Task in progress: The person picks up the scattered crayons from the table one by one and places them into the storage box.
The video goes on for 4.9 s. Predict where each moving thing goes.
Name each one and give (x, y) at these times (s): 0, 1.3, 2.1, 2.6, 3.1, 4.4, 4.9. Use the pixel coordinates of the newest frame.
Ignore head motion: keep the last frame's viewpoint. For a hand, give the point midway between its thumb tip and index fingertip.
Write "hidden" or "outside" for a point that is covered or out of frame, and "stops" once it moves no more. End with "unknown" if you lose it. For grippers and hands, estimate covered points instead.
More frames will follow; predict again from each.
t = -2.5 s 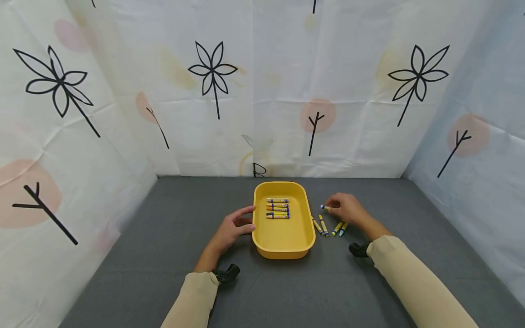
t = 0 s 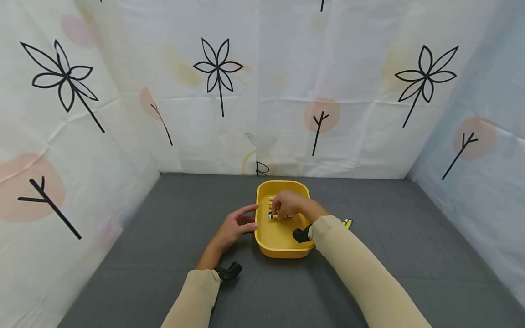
light blue crayon with yellow wrapper: (348, 226) (348, 226) (348, 226) (348, 226) (346, 229) (339, 197) (319, 188)
right hand: (275, 218) (296, 197) (326, 212) (338, 225) (346, 229) (338, 198) (317, 190)

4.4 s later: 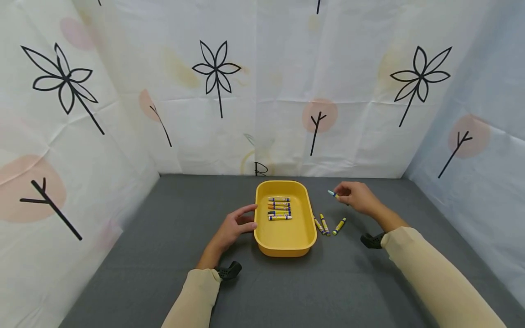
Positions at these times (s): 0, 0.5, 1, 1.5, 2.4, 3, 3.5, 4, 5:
light blue crayon with yellow wrapper: (337, 196) (317, 187) (295, 189) (281, 206) (279, 219) stops
right hand: (336, 197) (315, 189) (293, 191) (277, 207) (275, 220) (276, 217) (280, 213) (293, 198) (327, 217)

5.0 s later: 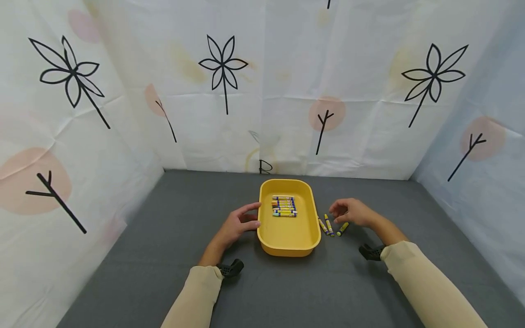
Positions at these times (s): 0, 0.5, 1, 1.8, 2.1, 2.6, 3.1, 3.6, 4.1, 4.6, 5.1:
light green crayon with yellow wrapper: (343, 228) (343, 227) (344, 220) (327, 196) (318, 194) (301, 191) (289, 205) (285, 213) (284, 219) (283, 227) (283, 227)
right hand: (331, 218) (338, 228) (339, 219) (323, 195) (314, 191) (296, 189) (282, 202) (279, 212) (278, 215) (282, 204) (300, 192)

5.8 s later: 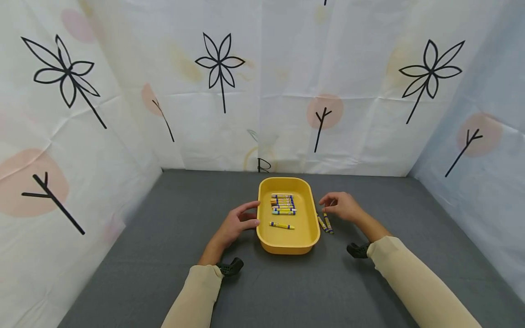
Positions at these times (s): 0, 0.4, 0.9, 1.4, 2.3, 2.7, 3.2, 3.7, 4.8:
orange crayon with yellow wrapper: (328, 222) (328, 222) (336, 225) (337, 219) (322, 189) (306, 190) (292, 197) (284, 210) (282, 217)
right hand: (321, 208) (322, 215) (327, 221) (332, 215) (317, 184) (298, 183) (284, 191) (277, 207) (292, 190)

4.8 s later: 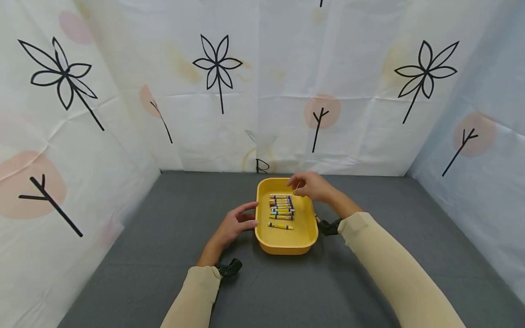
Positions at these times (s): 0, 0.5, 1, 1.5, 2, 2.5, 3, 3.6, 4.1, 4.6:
yellow crayon with yellow wrapper: (318, 220) (318, 220) (318, 220) (318, 220) (322, 221) (323, 220) (327, 219) (326, 202) (316, 191) (301, 194)
right hand: (290, 190) (306, 183) (318, 198) (317, 213) (321, 213) (316, 216) (321, 214) (323, 198) (312, 187) (295, 191)

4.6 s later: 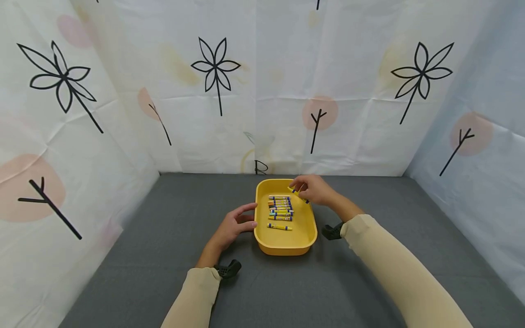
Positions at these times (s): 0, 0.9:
yellow crayon with yellow wrapper: (299, 195) (284, 212)
right hand: (294, 192) (276, 212)

